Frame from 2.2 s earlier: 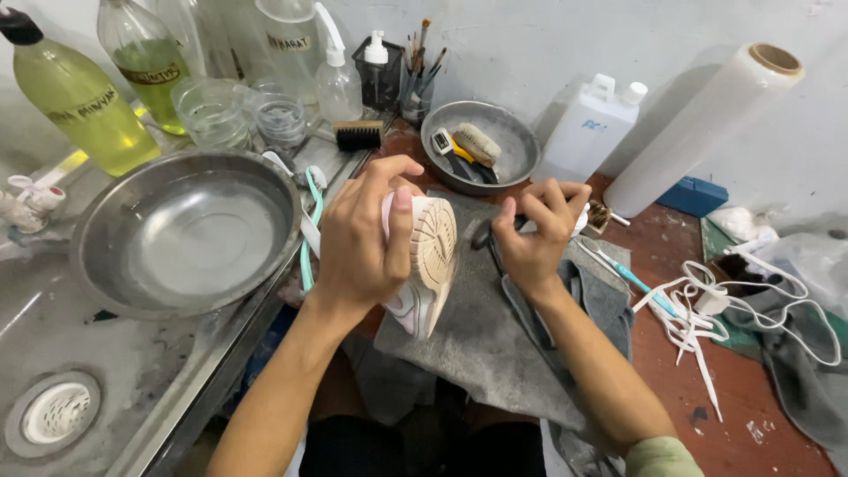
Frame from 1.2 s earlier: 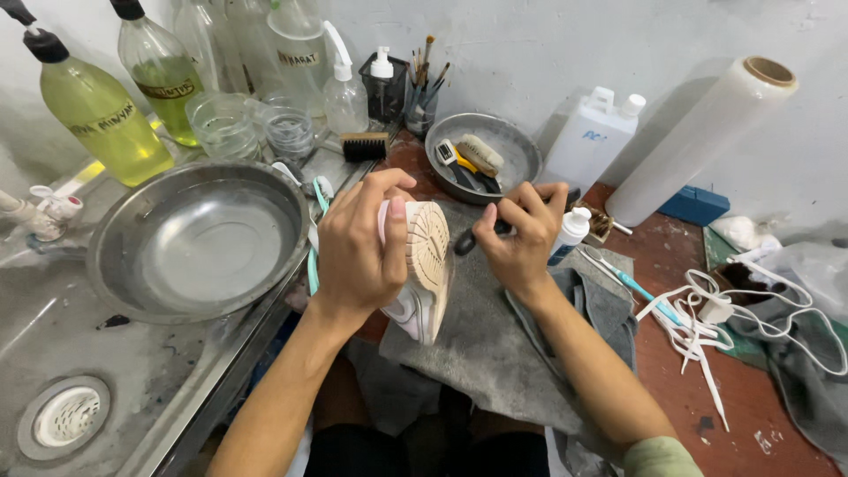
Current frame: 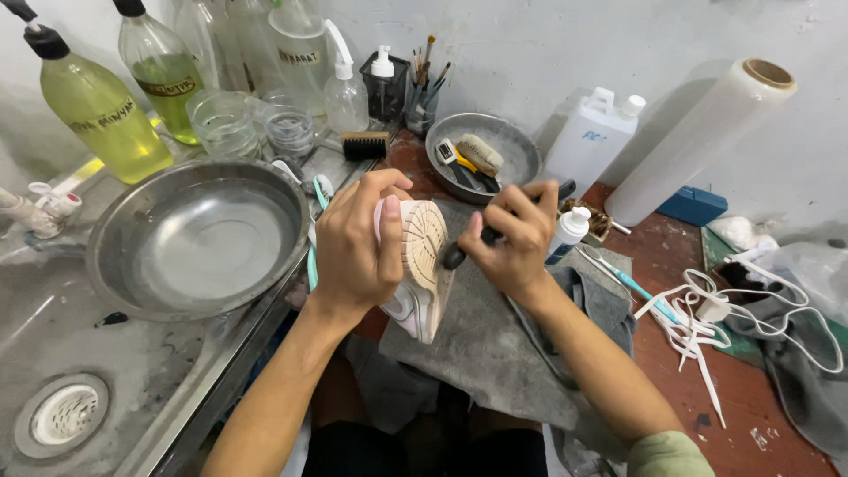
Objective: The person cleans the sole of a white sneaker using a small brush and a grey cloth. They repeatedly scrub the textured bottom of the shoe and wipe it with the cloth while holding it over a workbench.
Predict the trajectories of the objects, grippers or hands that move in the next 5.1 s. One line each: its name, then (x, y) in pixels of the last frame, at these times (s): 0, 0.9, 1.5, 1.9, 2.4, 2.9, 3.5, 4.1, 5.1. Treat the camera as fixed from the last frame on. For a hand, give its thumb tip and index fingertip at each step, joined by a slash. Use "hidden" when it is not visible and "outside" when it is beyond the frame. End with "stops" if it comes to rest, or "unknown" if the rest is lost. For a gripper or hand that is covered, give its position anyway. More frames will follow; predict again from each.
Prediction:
white sneaker: (417, 261) (419, 266) (429, 271) (427, 265) (417, 255) (427, 258) (424, 269) (425, 281) (406, 264)
black scrubbing brush: (504, 227) (517, 207) (521, 222) (520, 215) (508, 249) (618, 321) (474, 240) (471, 236) (565, 259)
dark grey cloth: (594, 311) (594, 311) (594, 311) (594, 311) (594, 311) (570, 326) (458, 220) (460, 223) (561, 296)
left hand: (392, 204)/(411, 192) (392, 198)/(413, 192) (407, 198)/(424, 193) (397, 192)/(417, 189) (381, 180)/(404, 179) (397, 178)/(414, 175) (425, 185)/(439, 169) (430, 187)/(448, 141) (352, 195)/(386, 154)
right hand: (473, 209)/(495, 235) (492, 192)/(509, 218) (492, 198)/(513, 224) (492, 199)/(508, 224) (476, 235)/(498, 254) (606, 337)/(619, 315) (450, 224)/(467, 212) (455, 197)/(466, 209) (533, 267)/(558, 253)

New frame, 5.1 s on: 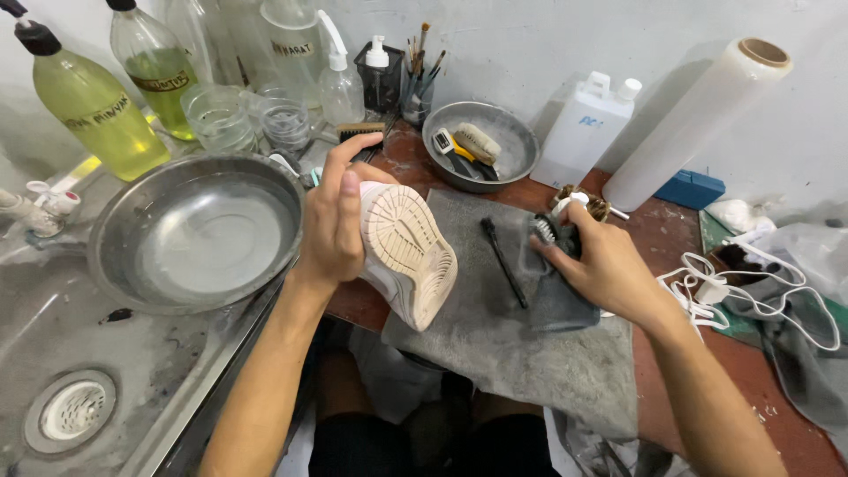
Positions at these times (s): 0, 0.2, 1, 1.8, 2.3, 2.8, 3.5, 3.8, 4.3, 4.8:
white sneaker: (404, 249) (394, 263) (375, 301) (439, 246) (444, 248) (443, 248) (442, 245) stops
black scrubbing brush: (563, 242) (559, 212) (286, 185) (521, 193) (536, 187) (533, 176) (520, 200) (519, 194) (511, 204) (506, 216)
dark grey cloth: (559, 278) (559, 311) stops
left hand: (348, 181)/(381, 139) (334, 213)/(370, 163) (325, 299)/(372, 229) (432, 148)/(466, 129) (453, 157)/(477, 134) (442, 156)/(463, 131) (431, 156)/(456, 135) (427, 158)/(453, 141) (416, 153)/(448, 141) (411, 150)/(447, 139)
right hand: (532, 251)/(556, 237) (564, 228)/(561, 201) (282, 172)/(268, 178) (478, 183)/(520, 196) (506, 171)/(535, 192) (502, 166)/(531, 188) (493, 182)/(522, 200) (491, 178)/(520, 199) (479, 191)/(508, 207) (473, 199)/(501, 214)

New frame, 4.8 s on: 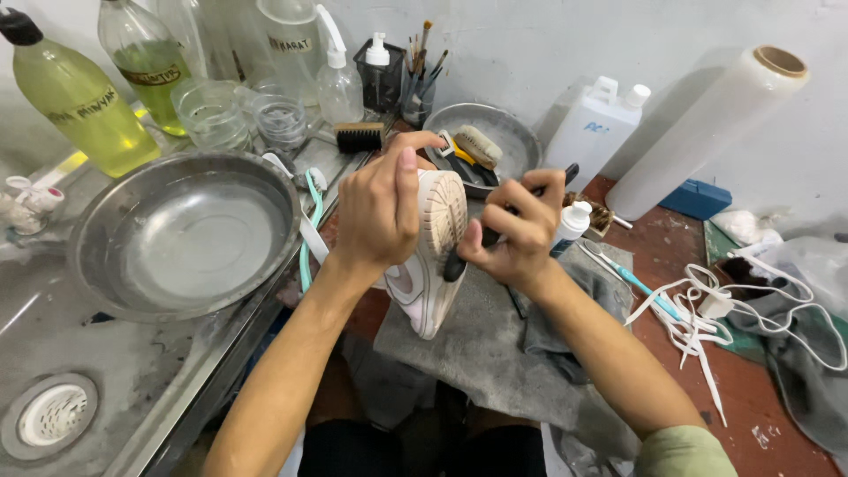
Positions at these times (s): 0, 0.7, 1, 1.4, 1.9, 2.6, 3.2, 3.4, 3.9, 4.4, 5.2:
white sneaker: (433, 252) (446, 257) (442, 258) (434, 248) (438, 254) (440, 258) (426, 249) (420, 250) (411, 221) (403, 223) (368, 296)
black scrubbing brush: (505, 227) (532, 192) (525, 207) (506, 226) (511, 231) (527, 256) (610, 314) (633, 295) (443, 292) (447, 309) (293, 175)
dark grey cloth: (559, 325) (559, 325) (559, 325) (559, 325) (559, 325) (559, 325) (570, 319) (576, 301) (431, 254) (433, 270) (593, 325)
left hand: (405, 156)/(444, 145) (426, 160)/(461, 146) (420, 160)/(455, 148) (407, 156)/(443, 146) (420, 157)/(451, 147) (418, 165)/(451, 156) (385, 165)/(419, 148) (379, 166)/(413, 150) (380, 154)/(409, 132) (366, 159)/(395, 132) (314, 275)/(365, 230)
right hand: (471, 208)/(500, 224) (487, 187)/(518, 208) (486, 196)/(513, 216) (472, 215)/(498, 233) (475, 216)/(505, 233) (513, 242)/(526, 253) (587, 323)/(600, 309) (609, 301)/(616, 291) (438, 289)/(442, 254) (465, 304)/(455, 281) (315, 184)/(301, 178)

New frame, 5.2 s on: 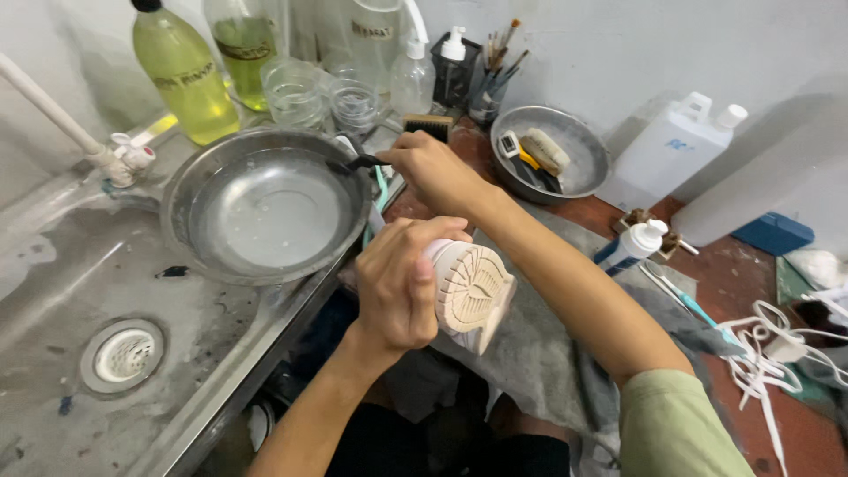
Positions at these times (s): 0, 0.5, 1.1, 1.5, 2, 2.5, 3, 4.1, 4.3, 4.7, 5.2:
white sneaker: (466, 289) (452, 270) (512, 253) (518, 251) (511, 250) (505, 252) (509, 256) (509, 255) (511, 258) (506, 256) (515, 259)
black scrubbing brush: (375, 162) (399, 126) (630, 229) (576, 249) (581, 237) (580, 229) (592, 218) (592, 219) (600, 207) (577, 238) (606, 214)
left hand: (422, 262)/(465, 224) (400, 217)/(445, 193) (493, 165)/(528, 161) (500, 164)/(536, 161) (488, 165)/(522, 163) (476, 165)/(512, 161) (483, 170)/(517, 167) (489, 169)/(520, 170) (491, 172)/(522, 172) (490, 170)/(518, 170) (497, 171)/(526, 171)
right hand: (395, 173)/(381, 166) (428, 143)/(412, 113) (626, 241)/(617, 217) (557, 227)/(569, 252) (552, 225)/(566, 255) (548, 216)/(556, 248) (552, 208)/(557, 239) (535, 207)/(543, 213) (547, 201)/(554, 203) (538, 223)/(541, 223) (554, 208)/(563, 209)

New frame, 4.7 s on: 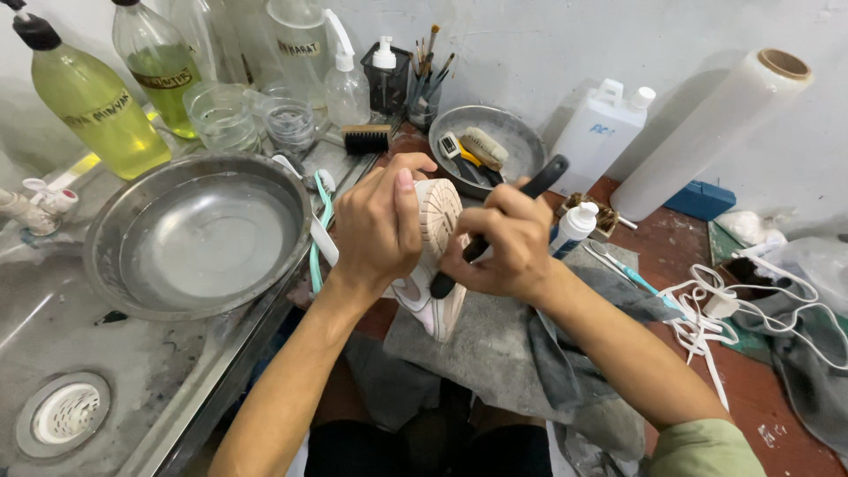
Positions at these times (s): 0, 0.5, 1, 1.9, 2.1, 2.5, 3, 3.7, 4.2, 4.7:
white sneaker: (432, 254) (440, 256) (448, 258) (459, 263) (459, 260) (459, 259) (455, 256) (458, 254) (434, 218) (447, 246)
black scrubbing brush: (500, 228) (525, 202) (543, 188) (560, 200) (557, 215) (568, 207) (554, 254) (770, 266) (491, 305) (614, 306)
dark grey cloth: (590, 342) (590, 342) (590, 342) (590, 342) (590, 342) (590, 342) (590, 342) (652, 261) (443, 275) (528, 340)
left hand: (402, 172)/(434, 168) (408, 173)/(441, 169) (423, 169)/(454, 169) (447, 178)/(473, 175) (445, 179)/(475, 174) (445, 174)/(473, 171) (435, 175)/(463, 172) (438, 172)/(457, 165) (402, 166)/(431, 155) (417, 162)/(440, 154)
right hand: (462, 218)/(463, 218) (475, 202)/(483, 202) (493, 190)/(499, 187) (512, 189)/(519, 182) (509, 206)/(512, 204) (514, 204)/(516, 202) (503, 245)/(509, 240) (708, 254)/(707, 245) (469, 296)/(459, 285) (606, 276)/(603, 261)

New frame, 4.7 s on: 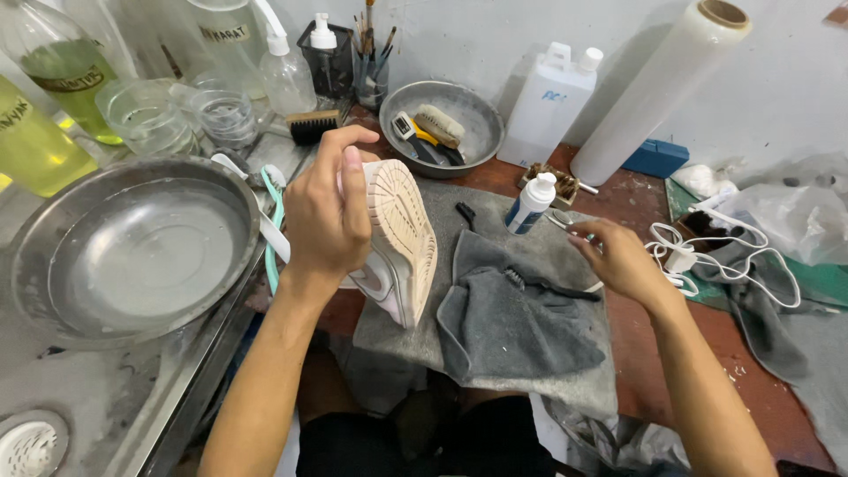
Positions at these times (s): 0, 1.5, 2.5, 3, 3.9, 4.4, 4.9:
white sneaker: (395, 240) (395, 247) (396, 248) (387, 256) (331, 380) (301, 346) (369, 263)
black scrubbing brush: (550, 288) (550, 288) (550, 288) (550, 288) (186, 221) (132, 190) (387, 195)
thin metal pick tool: (575, 232) (458, 267) (472, 265) (485, 270) (515, 280) (515, 280) hidden
left hand: (350, 155)/(376, 143) (352, 166)/(378, 153) (350, 166)/(377, 155) (334, 188)/(368, 170) (291, 471)/(334, 384) (232, 359)/(282, 299) (318, 197)/(357, 176)
right hand: (569, 247)/(566, 232) (466, 267)/(445, 256) (474, 264)/(462, 256) (555, 260)/(555, 248) (259, 207)/(246, 203) (231, 159)/(226, 149) (470, 175)/(458, 152)

